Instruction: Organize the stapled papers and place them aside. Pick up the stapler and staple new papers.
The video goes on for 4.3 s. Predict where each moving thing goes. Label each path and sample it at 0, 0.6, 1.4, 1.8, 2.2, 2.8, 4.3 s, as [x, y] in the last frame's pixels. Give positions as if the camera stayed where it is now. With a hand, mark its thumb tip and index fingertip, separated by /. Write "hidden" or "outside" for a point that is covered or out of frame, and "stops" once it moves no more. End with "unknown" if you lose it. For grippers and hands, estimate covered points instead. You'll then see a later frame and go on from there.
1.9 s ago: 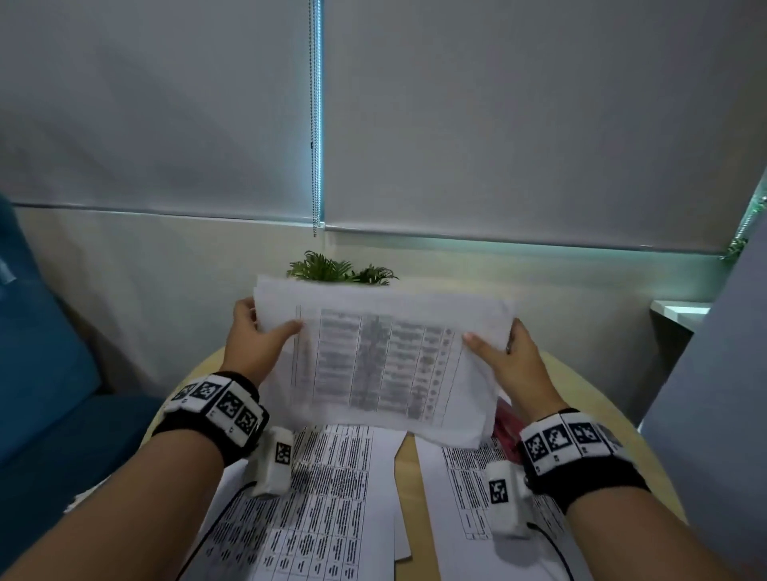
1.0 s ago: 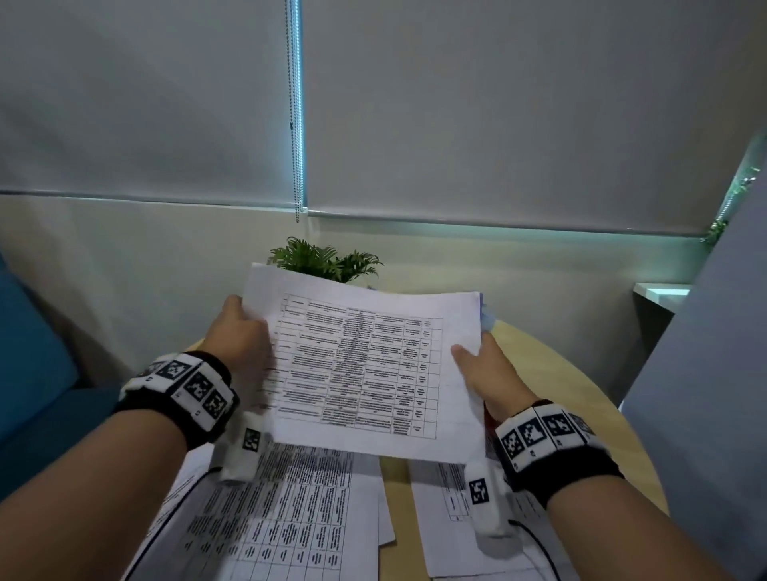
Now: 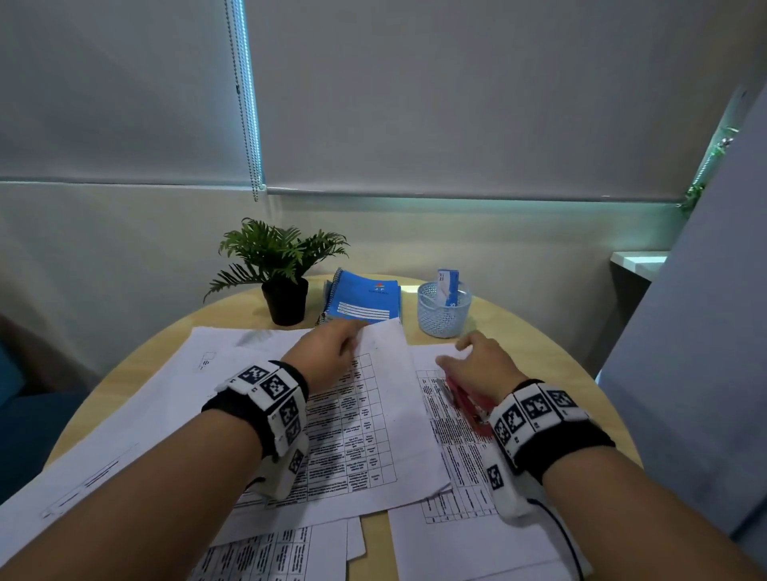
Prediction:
red stapler: [469, 405] [457, 349] [425, 328] [420, 326] [422, 325] [460, 308] [419, 397]
set of printed sheets: [342, 425] [346, 432] [316, 442] [318, 450] [322, 450] [327, 413] [438, 466]
left hand: [348, 340]/[367, 334] [353, 346]/[376, 330] [340, 335]/[362, 324] [352, 342]/[373, 331] [360, 341]/[382, 330] [315, 312]/[315, 306] [279, 414]/[294, 411]
right hand: [435, 354]/[455, 349] [444, 353]/[462, 334] [408, 299]/[440, 302] [416, 289]/[429, 300] [429, 286]/[420, 305] [456, 270]/[463, 284] [384, 358]/[403, 380]

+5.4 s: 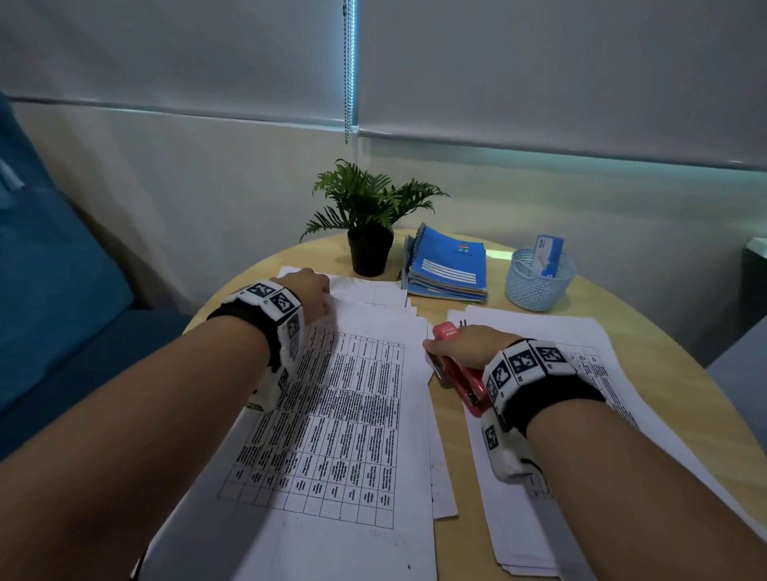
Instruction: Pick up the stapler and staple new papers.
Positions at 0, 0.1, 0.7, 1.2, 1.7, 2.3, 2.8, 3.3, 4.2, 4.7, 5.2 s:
red stapler: [459, 371] [459, 375] [510, 335] [580, 349] [468, 408] [439, 395] [430, 387] [435, 389] [536, 395] [528, 367] [528, 367]
set of printed sheets: [330, 425] [331, 421] [399, 361] [513, 465] [482, 494] [482, 494] [482, 494] [482, 494] [482, 494] [475, 475] [472, 483]
left hand: [327, 300]/[322, 292] [326, 292]/[324, 286] [342, 191]/[338, 193] [374, 308]/[385, 291] [388, 383]/[393, 357] [380, 390]/[397, 365] [380, 391]/[403, 370] [379, 388]/[401, 373] [388, 380]/[378, 340] [401, 352]/[409, 328] [402, 353]/[413, 333]
right hand: [423, 338]/[443, 362] [425, 340]/[446, 363] [506, 277]/[484, 304] [532, 290]/[539, 326] [440, 359]/[458, 373] [431, 374]/[439, 363] [422, 372]/[436, 355] [421, 371]/[447, 373] [506, 361]/[537, 339] [428, 351]/[433, 359] [426, 355]/[431, 359]

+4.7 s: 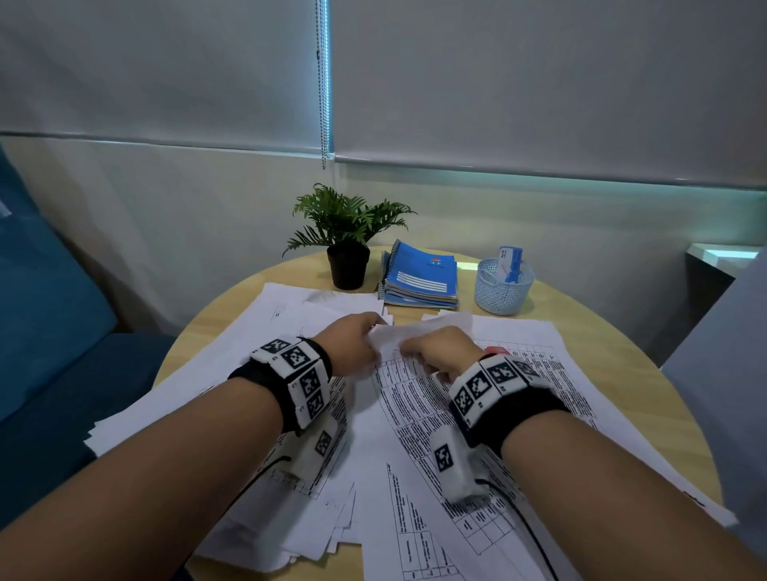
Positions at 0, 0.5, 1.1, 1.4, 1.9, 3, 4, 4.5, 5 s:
red stapler: [495, 352] [495, 352] [495, 352] [495, 352] [495, 352] [495, 352] [495, 352] [495, 384] [445, 379]
left hand: [377, 353]/[384, 331] [378, 353]/[388, 335] [392, 328]/[375, 335] [383, 330]/[364, 332] [359, 384]/[376, 347] [361, 395]/[362, 372] [379, 389]/[372, 365] [375, 394]/[371, 363] [374, 392]/[394, 361]
right hand: [402, 351]/[407, 359] [400, 355]/[404, 357] [400, 344]/[402, 348] [393, 345]/[396, 345] [424, 337]/[429, 335] outside/[758, 500] [671, 382]/[665, 389] [483, 372]/[501, 352] [437, 367]/[435, 346]

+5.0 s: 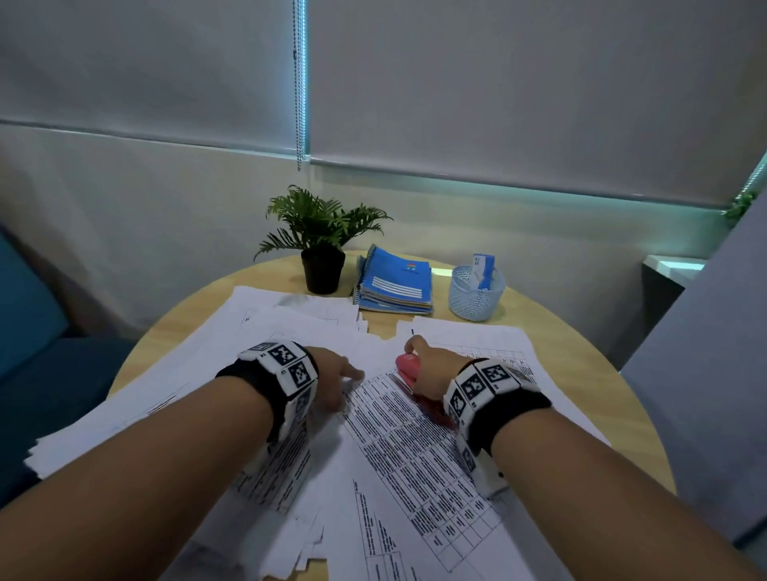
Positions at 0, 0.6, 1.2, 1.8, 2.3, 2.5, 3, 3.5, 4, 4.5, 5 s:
red stapler: [419, 386] [402, 373] [391, 362] [405, 383] [425, 389] [469, 384] [478, 382] [487, 380] [496, 378] stops
set of printed sheets: [419, 465] [419, 465] [419, 465] [419, 465] [419, 465] [419, 465] [424, 449] [406, 443] [407, 434] stops
left hand: [348, 400]/[368, 368] [347, 403]/[365, 369] [352, 403]/[374, 376] [354, 397]/[386, 374] [354, 400]/[383, 377] [369, 398]/[367, 352] [372, 352]/[368, 345] [372, 345]/[382, 337] [386, 319]/[378, 332] [388, 317]/[384, 320] [386, 317]/[364, 335]
right hand: [412, 374]/[410, 353] [397, 365]/[391, 349] [393, 366]/[395, 353] [396, 370]/[397, 349] [413, 370]/[416, 358] [448, 368]/[461, 363] [430, 345]/[435, 348] [394, 346]/[410, 355] [404, 332]/[407, 337] stops

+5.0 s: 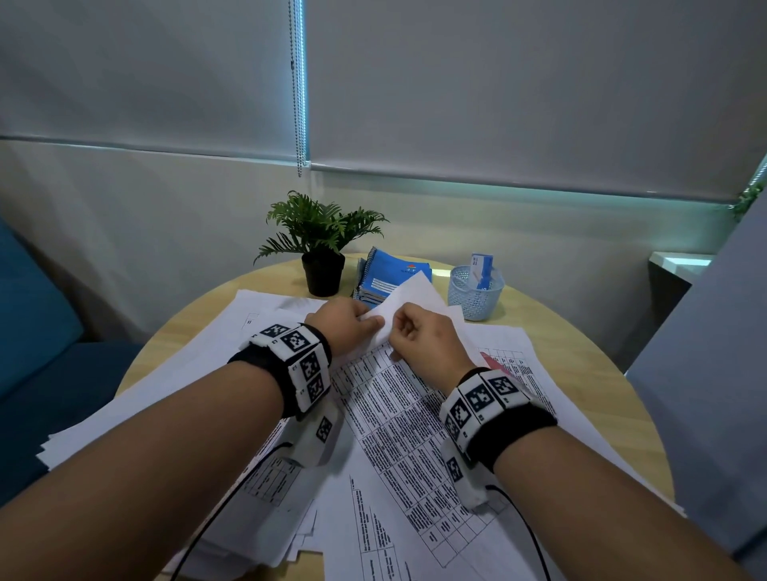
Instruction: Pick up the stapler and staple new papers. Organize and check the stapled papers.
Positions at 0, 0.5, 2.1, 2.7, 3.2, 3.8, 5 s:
set of printed sheets: [405, 431] [409, 454] [379, 455] [420, 438] [396, 303] [395, 263] [364, 308]
left hand: [380, 317]/[358, 334] [368, 375]/[370, 327] [351, 405]/[360, 368] [365, 338]/[370, 307] [335, 196]/[287, 148] [325, 248]/[296, 236] [274, 263]/[243, 247]
right hand: [396, 331]/[396, 335] [439, 340]/[439, 332] [713, 449]/[695, 449] [502, 342]/[506, 330] [454, 260]/[458, 255] [450, 264]/[466, 253] [456, 275]/[469, 260]

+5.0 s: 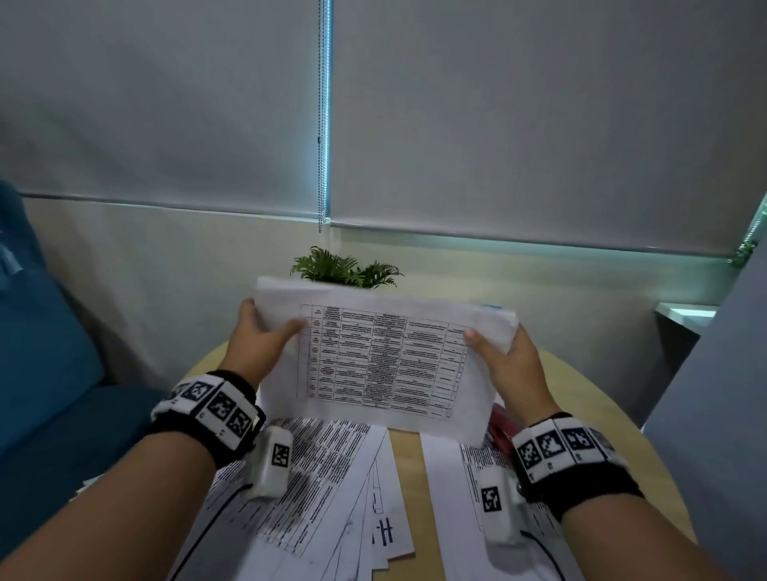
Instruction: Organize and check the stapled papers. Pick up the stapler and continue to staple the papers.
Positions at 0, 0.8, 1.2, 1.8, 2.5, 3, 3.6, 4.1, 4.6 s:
red stapler: [501, 429] hidden hidden [505, 440] [471, 356] [457, 358] [461, 359] [468, 387] [479, 400]
set of printed sheets: [383, 359] [366, 431] [382, 448] [380, 457] [372, 454] [367, 457] [367, 467] [369, 399] [408, 399]
left hand: [302, 316]/[273, 301] [315, 343]/[291, 298] [403, 360]/[403, 358] [399, 373]/[399, 368] [399, 365]/[399, 362] [405, 368]/[402, 366] [407, 370]/[407, 369] [353, 287]/[349, 291] [356, 319]/[349, 303]
right hand: [469, 329]/[480, 315] [438, 380]/[438, 371] [425, 385]/[432, 373] [500, 418]/[507, 413] [453, 324]/[478, 334] [465, 321]/[455, 339] [465, 319]/[457, 334] [452, 345]/[458, 351] [462, 359]/[458, 378]

